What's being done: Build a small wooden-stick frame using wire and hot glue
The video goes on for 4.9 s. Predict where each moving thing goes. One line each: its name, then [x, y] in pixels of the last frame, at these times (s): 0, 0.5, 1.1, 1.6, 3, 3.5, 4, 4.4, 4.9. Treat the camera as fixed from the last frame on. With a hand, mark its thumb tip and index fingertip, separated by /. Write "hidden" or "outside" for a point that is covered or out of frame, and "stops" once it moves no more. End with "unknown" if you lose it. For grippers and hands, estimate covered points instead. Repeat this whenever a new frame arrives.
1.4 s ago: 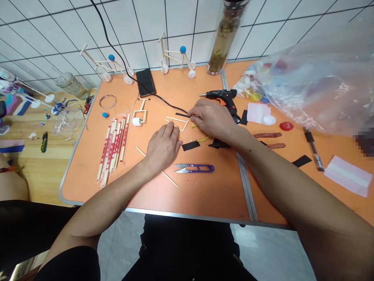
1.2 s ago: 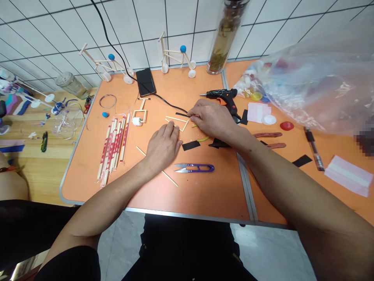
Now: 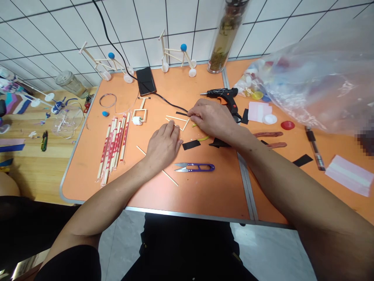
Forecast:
right hand: [193, 116]/[188, 118] [193, 116]/[188, 118] [190, 119]/[185, 121] [187, 126]/[182, 127] [191, 120]/[186, 121] [193, 117]/[189, 121] stops

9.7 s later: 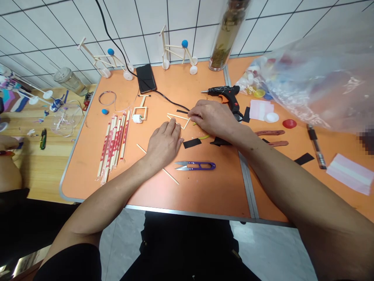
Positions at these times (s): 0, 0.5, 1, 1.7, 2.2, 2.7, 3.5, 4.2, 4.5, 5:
right hand: [193, 116]/[190, 120] [193, 116]/[190, 120] [193, 116]/[190, 120] [192, 117]/[188, 120] [191, 117]/[188, 121] [192, 118]/[188, 121] [193, 116]/[190, 119] [190, 122]/[186, 124] stops

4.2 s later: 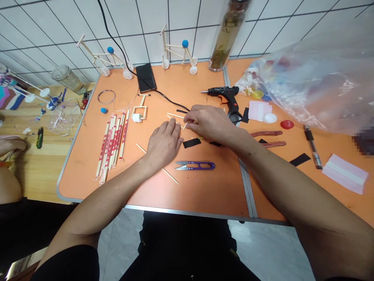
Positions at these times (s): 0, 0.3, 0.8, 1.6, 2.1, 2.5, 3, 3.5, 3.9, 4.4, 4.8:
black hot glue gun: [226, 93] [226, 93] [226, 93] [226, 93] [227, 93] [229, 82] [244, 66] [227, 82] [215, 95] [212, 100] [212, 101]
right hand: [190, 122]/[185, 124] [190, 122]/[185, 124] [189, 123]/[184, 126] [230, 100]/[227, 99] [228, 109]/[235, 94] [233, 101]/[236, 88] [232, 100]/[238, 85] [217, 93]/[220, 90] [208, 104]/[209, 96] [205, 109]/[207, 103] [204, 110]/[206, 103]

